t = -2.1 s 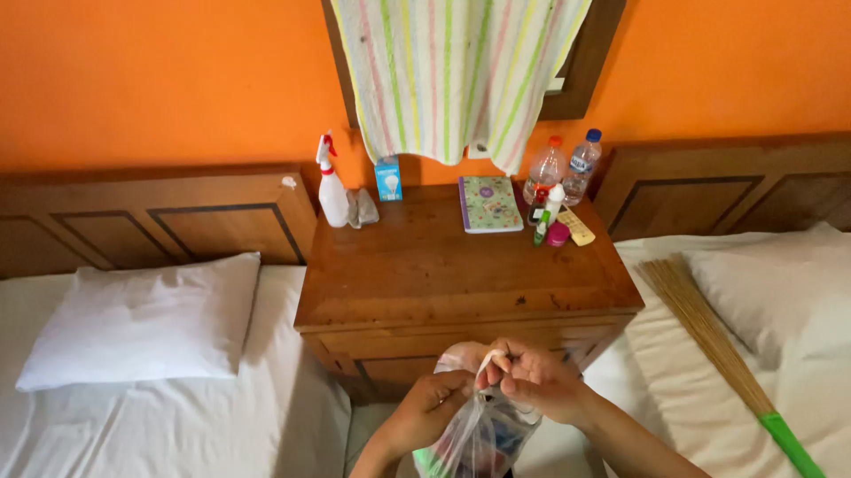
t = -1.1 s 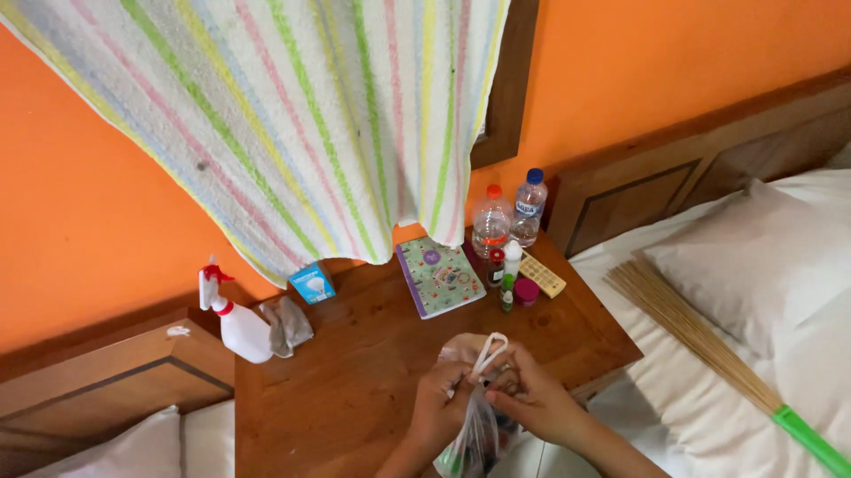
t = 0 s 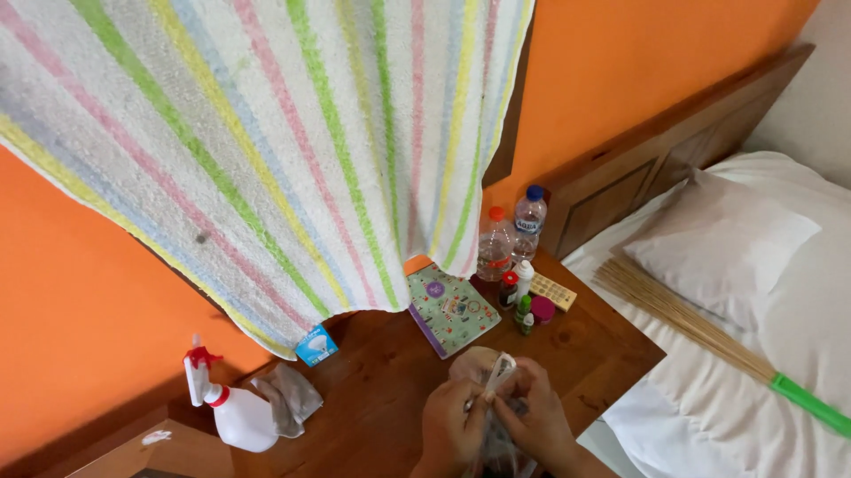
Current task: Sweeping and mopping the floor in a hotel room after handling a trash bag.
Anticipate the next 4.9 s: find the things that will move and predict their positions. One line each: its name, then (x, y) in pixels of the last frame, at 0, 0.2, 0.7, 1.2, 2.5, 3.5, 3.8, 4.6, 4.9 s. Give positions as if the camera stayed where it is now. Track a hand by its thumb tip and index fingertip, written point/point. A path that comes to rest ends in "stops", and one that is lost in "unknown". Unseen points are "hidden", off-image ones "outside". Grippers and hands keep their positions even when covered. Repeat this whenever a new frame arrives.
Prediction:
clear plastic bag of items: (492, 428) (486, 411) (494, 398) (497, 413) (495, 400) stops
left hand: (489, 394)/(482, 400) (485, 393)/(472, 398) (486, 390)/(475, 391) (486, 390)/(478, 384) (484, 378)/(484, 365) (493, 397)/(494, 381) (492, 390)/(488, 377) (486, 387)/(481, 377) (481, 391)/(478, 383)
right hand: (494, 399)/(509, 364) (492, 393)/(499, 366) (493, 389)/(482, 372) (494, 387)/(489, 373) (496, 396)/(496, 378) (504, 389)/(507, 375) (507, 388)/(510, 378) (520, 397)/(520, 389) (516, 395)/(518, 386)

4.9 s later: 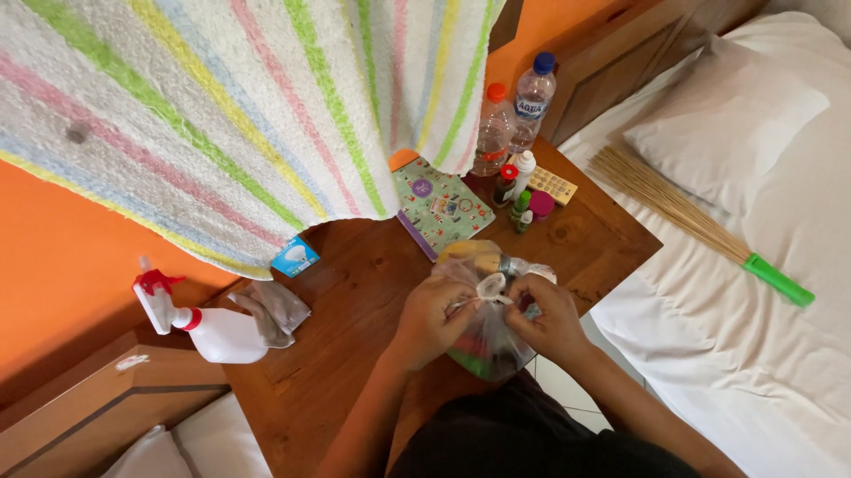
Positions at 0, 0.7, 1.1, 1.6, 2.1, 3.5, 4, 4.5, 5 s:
clear plastic bag of items: (489, 319) (487, 323) (484, 319) (492, 305) (435, 292) (340, 225) (353, 220) (349, 221) (338, 232)
left hand: (478, 306)/(474, 298) (472, 288)/(464, 284) (465, 291)/(456, 284) (486, 325)/(443, 277) (459, 328)/(417, 289) (407, 259)/(362, 223) (415, 244)/(366, 212) (411, 262)/(363, 228) (375, 306)/(327, 276)
right hand: (512, 307)/(514, 298) (507, 316)/(508, 320) (506, 321)/(508, 320) (542, 299)/(523, 296) (477, 272)/(474, 265) (380, 205)/(381, 183) (453, 243)/(454, 220) (455, 255)/(454, 236) (447, 258)/(443, 237)

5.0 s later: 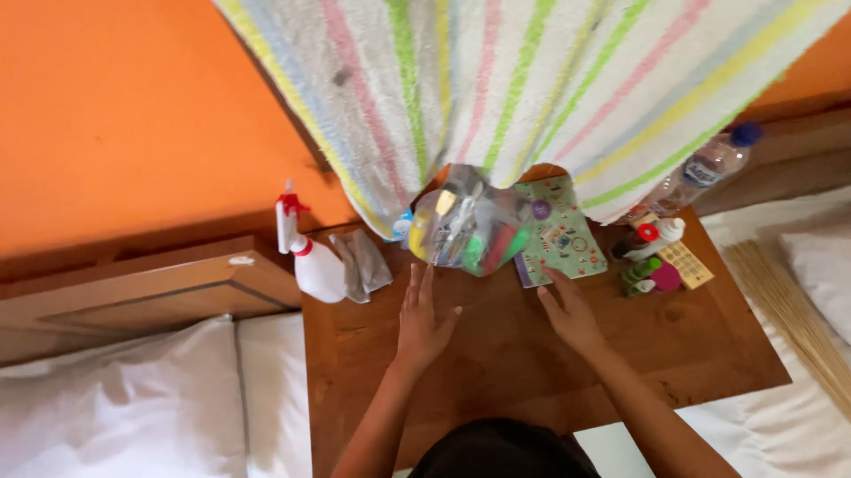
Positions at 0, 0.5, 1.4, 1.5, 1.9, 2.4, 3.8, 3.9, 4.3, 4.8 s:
white spray bottle with red trigger: (314, 263) (314, 263) (315, 249) (316, 250) (315, 244) hidden hidden hidden hidden hidden
left hand: (457, 310)/(426, 264) (378, 313)/(342, 291) (341, 255)/(303, 240) (344, 257)/(302, 242) (372, 316)/(318, 294) (599, 377)/(577, 315) outside outside unknown
right hand: (540, 293)/(543, 271) (488, 299)/(488, 272) (464, 308)/(462, 283) (471, 312)/(469, 285) (575, 318)/(579, 297) outside/(763, 472) outside outside unknown

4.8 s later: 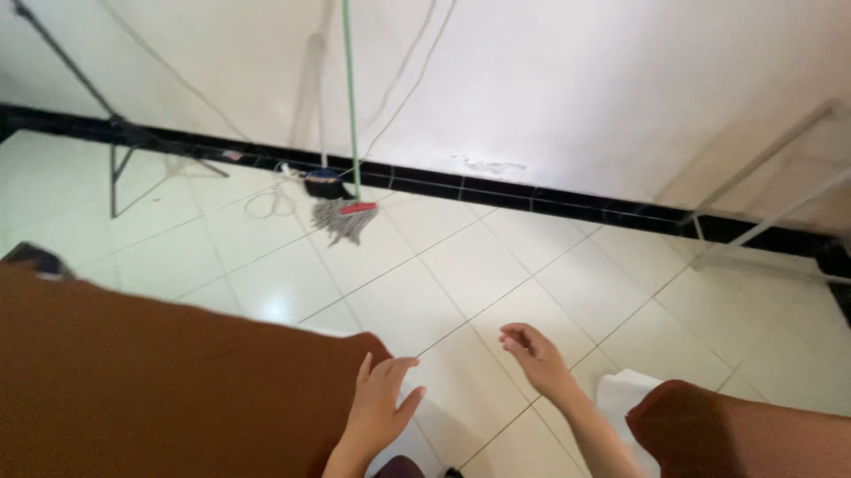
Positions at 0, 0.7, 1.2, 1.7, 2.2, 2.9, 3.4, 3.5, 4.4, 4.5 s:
blue broom with white handle and black bristles: (323, 133) (323, 133) (323, 133) (323, 133) (391, 89) (379, 166) (500, 151) (525, 174) (544, 387) (523, 416)
left hand: (420, 390)/(415, 365) (404, 167)/(403, 155) (393, 92)/(388, 85) (394, 17)/(390, 17) (397, 33)/(386, 33) (390, 78)/(382, 87) (539, 47)/(528, 51) (564, 57)/(553, 60) (635, 118)/(669, 131) (671, 124)/(693, 137)
right hand: (509, 341)/(504, 332) (491, 165)/(491, 167) (468, 88)/(469, 90) (479, 33)/(475, 40) (484, 20)/(481, 26) (463, 38)/(463, 45) (553, 67)/(550, 75) (574, 80)/(567, 89) (606, 265)/(606, 264) (596, 303)/(589, 293)

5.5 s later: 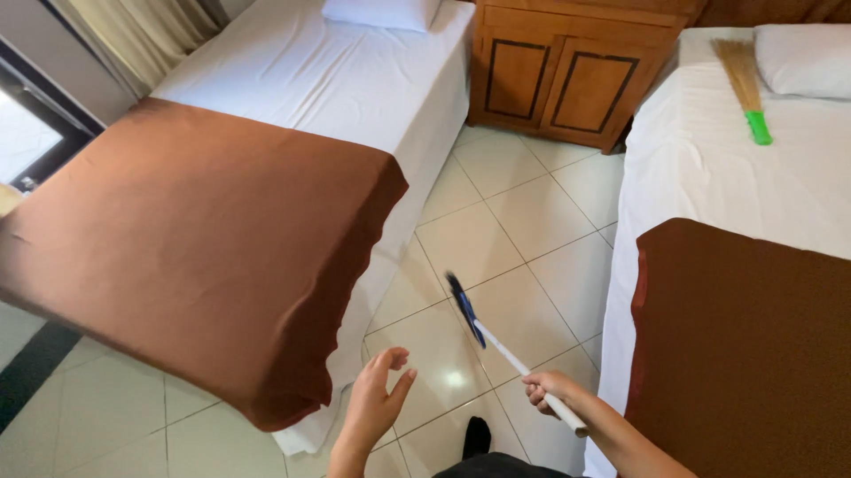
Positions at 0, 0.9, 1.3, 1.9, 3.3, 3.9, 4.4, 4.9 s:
blue broom with white handle and black bristles: (505, 353) (489, 175) (475, 96) (433, 126) (515, 71) (472, 50) (534, 75) (520, 52)
left hand: (413, 371)/(404, 354) (393, 103)/(390, 99) (403, 56)/(400, 55) (420, 24)/(415, 26) outside outside outside outside
right hand: (523, 377)/(532, 384) (499, 186)/(501, 189) (488, 114)/(487, 119) (445, 146)/(449, 143) (512, 81)/(511, 91) (469, 74)/(471, 80) (522, 91)/(523, 98) (511, 76)/(510, 76)

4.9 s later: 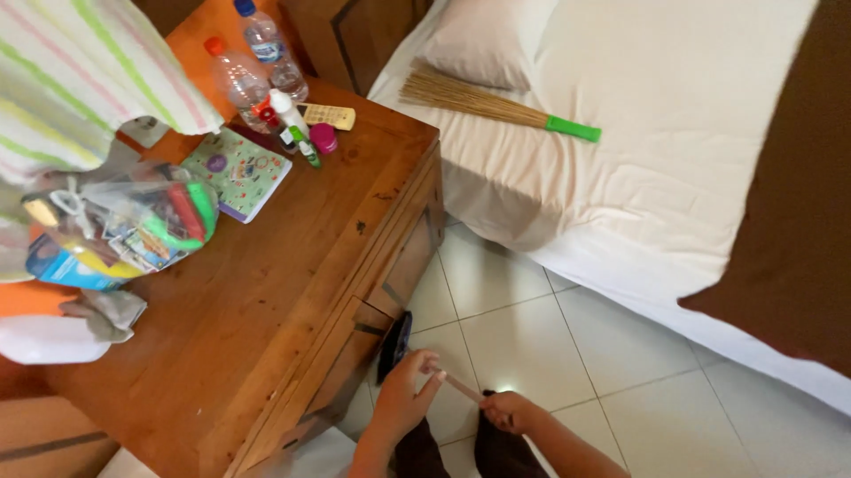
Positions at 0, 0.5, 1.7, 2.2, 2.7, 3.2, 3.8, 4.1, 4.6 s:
blue broom with white handle and black bristles: (449, 380) (593, 418) (562, 435) (461, 352) (662, 380) (517, 318) (662, 338) (545, 279) (574, 271)
left hand: (444, 374)/(435, 360) (411, 367)/(408, 350) (406, 357)/(411, 346) (454, 345)/(455, 335) (513, 292)/(512, 284) (581, 285)/(575, 277) (586, 214)/(582, 208) (578, 158)/(579, 147) (531, 130)/(532, 121)
right hand: (481, 403)/(486, 408) (594, 471)/outside outside (465, 404)/(474, 395) (645, 424)/(647, 430) (530, 349)/(529, 353) (646, 381)/(650, 390) (557, 320)/(556, 322) (583, 311)/(580, 320)

